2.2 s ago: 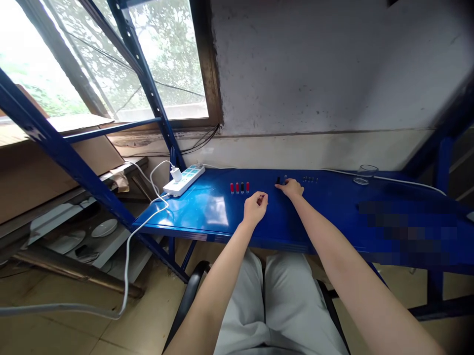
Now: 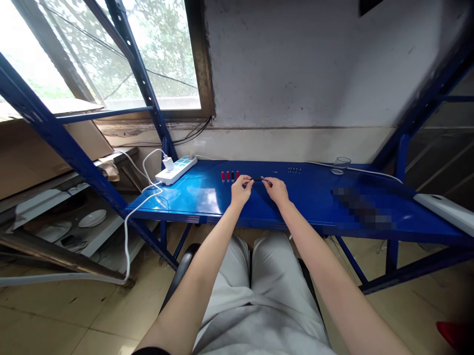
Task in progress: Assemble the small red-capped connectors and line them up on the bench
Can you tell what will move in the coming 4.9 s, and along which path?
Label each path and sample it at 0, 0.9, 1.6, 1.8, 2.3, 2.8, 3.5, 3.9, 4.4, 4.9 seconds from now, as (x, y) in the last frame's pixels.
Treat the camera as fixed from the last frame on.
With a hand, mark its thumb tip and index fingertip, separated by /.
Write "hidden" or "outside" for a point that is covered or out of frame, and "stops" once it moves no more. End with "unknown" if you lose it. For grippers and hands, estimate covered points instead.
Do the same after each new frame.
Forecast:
black-capped connector: (252, 180) (257, 180) (261, 180) (261, 181) (260, 182) (257, 182) (244, 177) stops
left hand: (253, 181)/(252, 181) (253, 181)/(252, 180) (258, 188)/(260, 176) (257, 186)/(260, 178) (257, 185)/(257, 182) (254, 182)/(253, 178) (231, 178)/(232, 178) (231, 179)/(232, 178) (250, 180)/(251, 188) (250, 180)/(250, 190)
right hand: (264, 181)/(262, 180) (265, 182)/(262, 180) (265, 184)/(263, 178) (264, 185)/(262, 179) (262, 186)/(261, 179) (259, 184)/(260, 181) (244, 182)/(244, 181) (245, 182)/(248, 181) (269, 179)/(268, 185) (264, 182)/(266, 190)

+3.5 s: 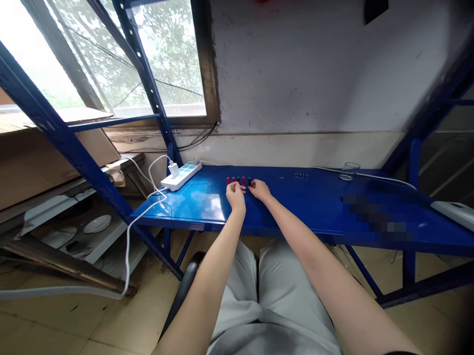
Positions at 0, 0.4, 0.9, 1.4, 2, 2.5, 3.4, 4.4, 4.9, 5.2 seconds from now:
black-capped connector: (250, 183) (250, 181) (250, 181) (250, 181) (250, 181) (250, 181) (250, 182) (260, 187) (263, 187) (265, 187)
left hand: (237, 184)/(238, 184) (237, 185)/(238, 184) (257, 186)/(258, 194) (257, 186)/(257, 197) (255, 186)/(256, 196) (237, 183)/(242, 190) (238, 183)/(243, 190) (253, 183)/(255, 185) (259, 184)/(259, 187) (262, 187)/(261, 187)
right hand: (249, 187)/(250, 186) (251, 188)/(253, 187) (277, 185)/(276, 191) (271, 188)/(273, 196) (271, 189)/(273, 197) (257, 189)/(258, 188) (249, 186)/(250, 186) (268, 188)/(263, 184) (269, 183)/(269, 195) (271, 183)/(270, 195)

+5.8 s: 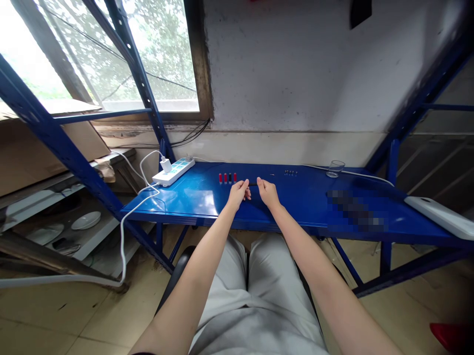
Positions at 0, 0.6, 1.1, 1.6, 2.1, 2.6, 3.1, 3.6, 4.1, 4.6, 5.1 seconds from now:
black-capped connector: (253, 184) (251, 184) (250, 184) (249, 183) (249, 188) (249, 189) (252, 186) (264, 175) (267, 171) stops
left hand: (249, 180)/(248, 189) (246, 178)/(245, 191) (245, 179)/(244, 190) (249, 181)/(247, 183) (250, 181)/(250, 183) (250, 182)/(253, 182) (251, 184)/(250, 179) (245, 186)/(247, 183) stops
right hand: (259, 179)/(260, 191) (258, 180)/(261, 192) (259, 179)/(262, 191) (264, 176)/(261, 180) (251, 187)/(251, 188) (250, 189)/(250, 191) (249, 190)/(252, 193) (262, 177)/(264, 181) (266, 173)/(268, 175) (268, 176)/(269, 176) (268, 177)/(270, 176)

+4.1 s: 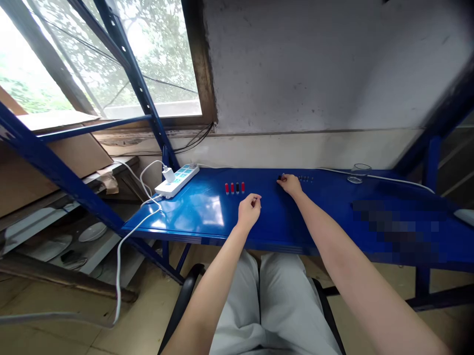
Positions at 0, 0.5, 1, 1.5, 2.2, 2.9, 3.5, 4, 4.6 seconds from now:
red-capped connector: (243, 186) (243, 186) (243, 186) (243, 186) (243, 186) (245, 186) (264, 197) stops
left hand: (258, 200)/(263, 199) (259, 200)/(263, 199) (258, 200)/(262, 198) (243, 196)/(244, 192) (234, 197)/(232, 193) (236, 197)/(234, 193) (259, 197)/(261, 195) stops
right hand: (278, 181)/(280, 182) (281, 184)/(281, 183) (280, 185)/(282, 183) (275, 186)/(274, 185) (241, 194)/(244, 192) (243, 191)/(245, 192) (264, 197)/(263, 197) (272, 192)/(271, 199) (273, 192)/(275, 202)

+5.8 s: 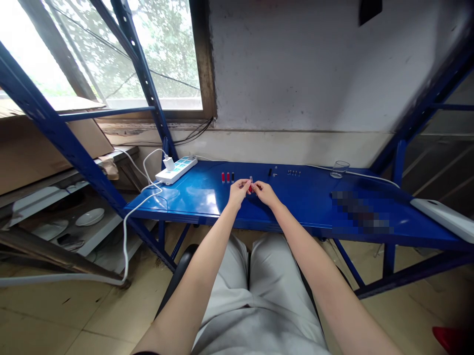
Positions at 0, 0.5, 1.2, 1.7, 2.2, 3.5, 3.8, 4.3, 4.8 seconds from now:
red-capped connector: (250, 188) (249, 188) (249, 186) (273, 178) stops
left hand: (252, 182)/(251, 182) (250, 181)/(250, 183) (243, 180)/(245, 181) (244, 181)/(246, 182) (246, 182)/(248, 183) (246, 183)/(250, 185) (248, 184)/(251, 186) (252, 187)/(254, 189) (258, 192)/(260, 195)
right hand: (251, 184)/(253, 191) (250, 188)/(249, 191) (248, 189)/(250, 191) (269, 180)/(271, 182) (270, 179)/(271, 179) (274, 179)/(276, 179) (273, 178)/(276, 179) (272, 180)/(276, 180) (274, 185)/(274, 184)

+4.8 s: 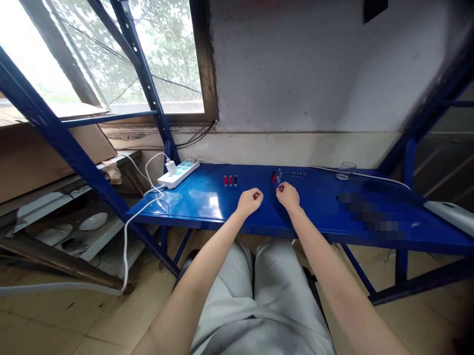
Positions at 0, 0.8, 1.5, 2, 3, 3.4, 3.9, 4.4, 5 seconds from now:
black-capped connector: (236, 179) (240, 180) (243, 181) (262, 185) stops
left hand: (262, 196)/(264, 199) (240, 175)/(240, 175) (243, 176)/(243, 179) (254, 180)/(258, 184) (251, 183)/(253, 192) (257, 184)/(257, 190) (253, 181)/(252, 193) (257, 184)/(257, 185) (257, 184)/(258, 189)
right hand: (278, 188)/(278, 187) (276, 186)/(274, 187) (275, 185)/(274, 188) (269, 183)/(267, 191) (264, 187)/(264, 195) (268, 185)/(266, 191) (265, 187)/(264, 194) (266, 187)/(264, 186) (266, 186)/(266, 194)

